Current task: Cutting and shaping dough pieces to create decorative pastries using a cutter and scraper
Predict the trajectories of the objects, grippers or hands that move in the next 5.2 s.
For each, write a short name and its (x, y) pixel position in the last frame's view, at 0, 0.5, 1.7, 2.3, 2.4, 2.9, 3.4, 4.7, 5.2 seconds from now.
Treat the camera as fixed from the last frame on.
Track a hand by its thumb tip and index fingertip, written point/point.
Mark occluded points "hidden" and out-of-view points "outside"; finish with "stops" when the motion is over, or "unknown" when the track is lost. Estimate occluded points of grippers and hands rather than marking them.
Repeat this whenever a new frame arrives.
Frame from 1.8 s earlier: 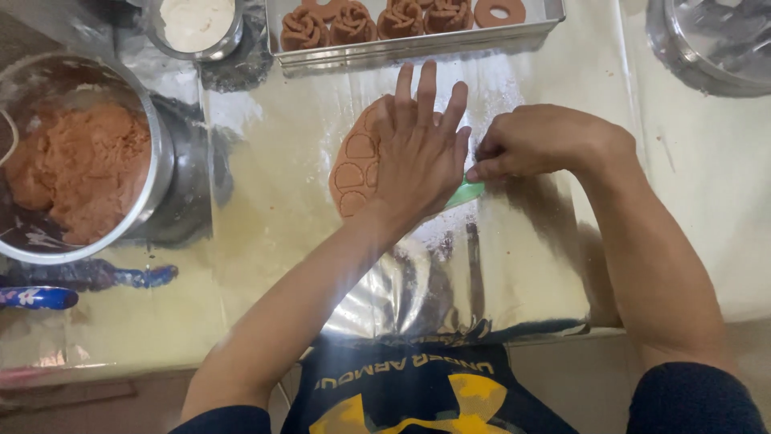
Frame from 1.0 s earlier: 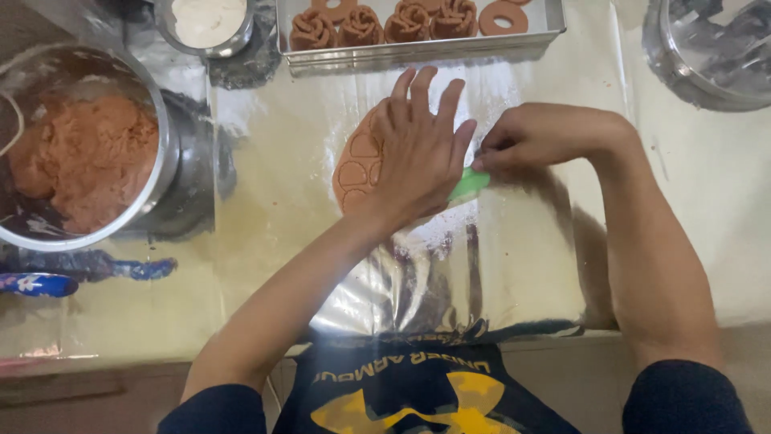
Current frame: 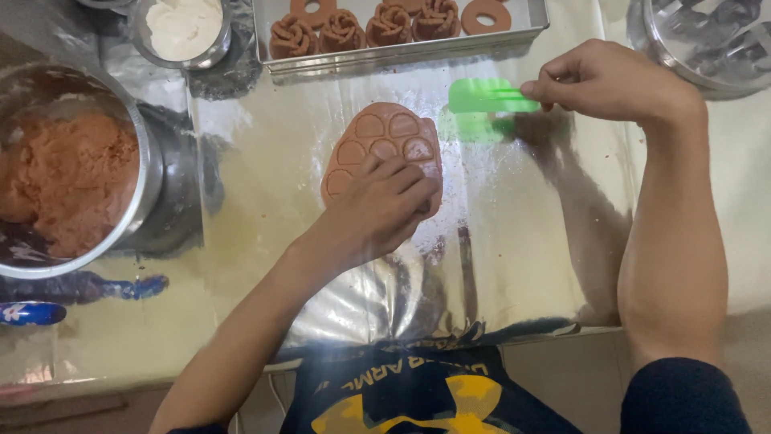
green plastic spatula: (518, 98) (517, 101) (518, 102) (537, 85) (548, 86) (583, 86) (577, 87) (569, 83) (569, 83)
small fluted metal cutter: (422, 205) (423, 206) (403, 204) (324, 161) (302, 153) (254, 155) (238, 147) (220, 150) (220, 150)
brown dough sheet with cutouts: (384, 160) (384, 160) (384, 160) (384, 160) (384, 160) (384, 160) (384, 160) (371, 172) (356, 171)
left hand: (416, 207)/(423, 207) (413, 208)/(425, 195) (404, 214)/(411, 196) (340, 178)/(339, 148) (308, 164)/(315, 137) (258, 165)/(250, 131) (235, 151)/(228, 151) (384, 118)/(398, 108) (372, 127)/(394, 111)
right hand: (521, 88)/(580, 104) (519, 94)/(579, 106) (521, 92)/(584, 99) (547, 80)/(585, 114) (557, 79)/(598, 111) (597, 83)/(611, 106) (581, 67)/(588, 77) (431, 134)/(427, 124) (428, 135)/(423, 127)

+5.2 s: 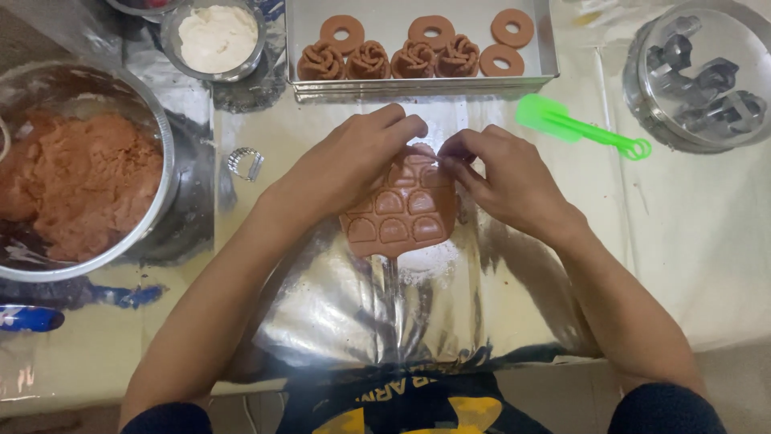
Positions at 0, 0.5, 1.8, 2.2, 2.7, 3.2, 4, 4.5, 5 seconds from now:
brown dough sheet with cutouts: (400, 197) (398, 198) (400, 199) (403, 201) (428, 207) (409, 207) (418, 210) (422, 208) (427, 202)
left hand: (400, 153)/(422, 140) (368, 162)/(383, 137) (348, 195)/(361, 162) (354, 189)/(368, 172) (424, 205)/(439, 183) (388, 215)/(386, 201) (366, 249)/(368, 235) (387, 232)/(384, 228) (418, 184)/(417, 174)
right hand: (448, 164)/(443, 156) (439, 175)/(427, 165) (419, 191)/(445, 187) (436, 186)/(443, 183) (427, 218)/(438, 195) (421, 206)/(438, 192) (442, 181)/(460, 174) (444, 218)/(457, 192) (423, 215)/(452, 208)

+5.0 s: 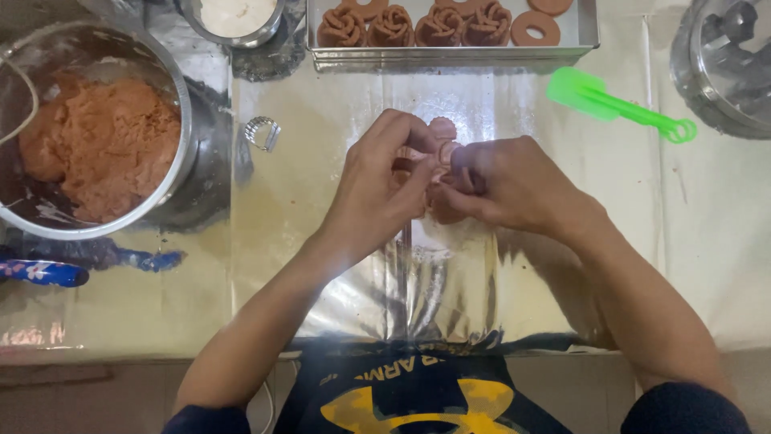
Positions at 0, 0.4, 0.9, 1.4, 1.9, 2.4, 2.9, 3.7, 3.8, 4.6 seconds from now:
brown dough sheet with cutouts: (443, 178) (451, 176) (477, 168) (506, 156) (523, 133) (520, 134) (514, 155) (513, 143) (499, 139) (509, 156)
left hand: (435, 161)/(434, 150) (392, 194)/(393, 177) (398, 190)/(399, 178) (446, 163)/(462, 159) (443, 177)/(454, 163) (464, 158)/(462, 148) (465, 182)/(472, 178) (483, 155)/(500, 144) (478, 151)/(496, 140) (469, 169)/(506, 134)
right hand: (440, 195)/(470, 189) (465, 185)/(481, 170) (475, 175)/(496, 170) (495, 153)/(537, 157) (507, 120)/(541, 134) (514, 114)/(533, 123) (500, 191)/(518, 171) (463, 196)/(481, 135) (477, 180)/(482, 139) (502, 162)/(503, 152)

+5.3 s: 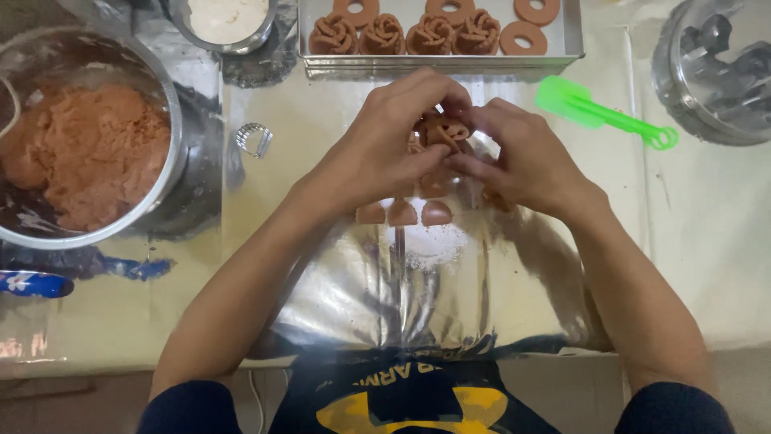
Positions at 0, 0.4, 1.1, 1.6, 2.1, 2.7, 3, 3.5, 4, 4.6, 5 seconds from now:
brown dough sheet with cutouts: (442, 133) (482, 140) (497, 189) (507, 187) stops
left hand: (434, 145)/(462, 116) (476, 152)/(481, 128) (408, 194)/(427, 161) (372, 182)/(382, 165) (389, 175)/(397, 165) (386, 163)/(394, 157) (385, 162)/(392, 156) (391, 173)/(391, 166) (401, 172)/(398, 167) (391, 152)/(396, 137) (434, 167)/(428, 154)
right hand: (453, 160)/(445, 117) (489, 159)/(499, 145) (486, 177)/(492, 170) (420, 198)/(423, 165) (425, 189)/(425, 163) (445, 172)/(427, 166) (435, 177)/(426, 170) (433, 173)/(422, 156) (433, 163)/(424, 143) (415, 133)/(406, 125) (448, 120)/(447, 115)

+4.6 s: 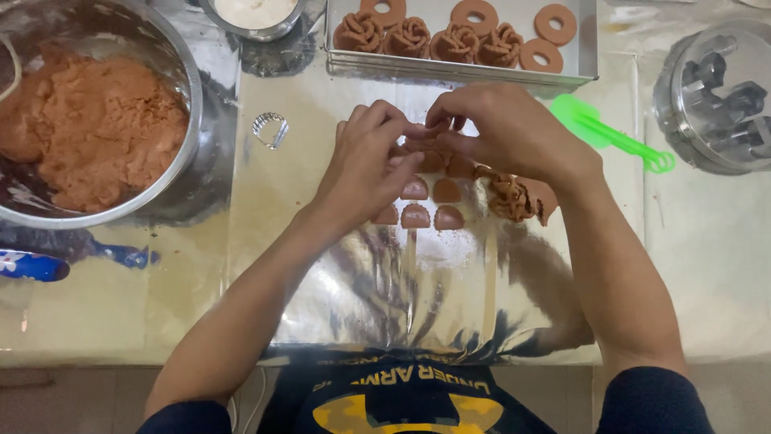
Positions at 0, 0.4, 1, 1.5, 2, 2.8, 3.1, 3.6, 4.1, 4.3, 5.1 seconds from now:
left hand: (417, 154)/(422, 140) (455, 173)/(450, 159) (453, 145)/(447, 159) (446, 138)/(451, 137) (442, 143)/(441, 161) (420, 132)/(425, 134) (422, 131)/(426, 133) (409, 126)/(425, 128) (388, 157)/(394, 143) (419, 161)/(407, 146) (402, 156)/(413, 151)
right hand: (442, 138)/(433, 129) (476, 127)/(475, 122) (493, 130)/(491, 126) (505, 128)/(496, 126) (503, 127)/(500, 123) (503, 126)/(501, 122) (501, 127)/(498, 121) (494, 129)/(494, 124) (482, 138)/(478, 131) stops

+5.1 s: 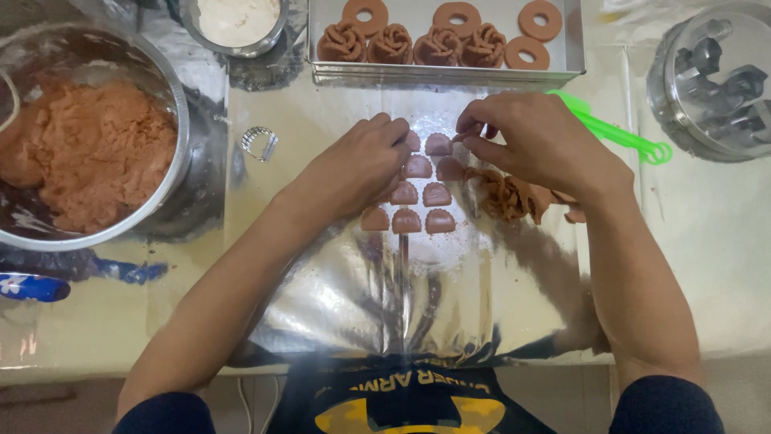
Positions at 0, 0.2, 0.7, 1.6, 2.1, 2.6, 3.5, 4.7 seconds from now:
left hand: (389, 162)/(399, 157) (392, 173)/(387, 170) (384, 155)/(387, 161) (481, 154)/(522, 133) (382, 175)/(405, 172) (370, 199)/(407, 173) (398, 198)/(415, 176) (382, 183)/(375, 188)
right hand: (469, 140)/(466, 133) (465, 142)/(464, 134) (448, 164)/(436, 158) (533, 180)/(527, 182) (498, 190)/(498, 190) (486, 187)/(502, 197) (476, 186)/(486, 185) (471, 186)/(476, 181)

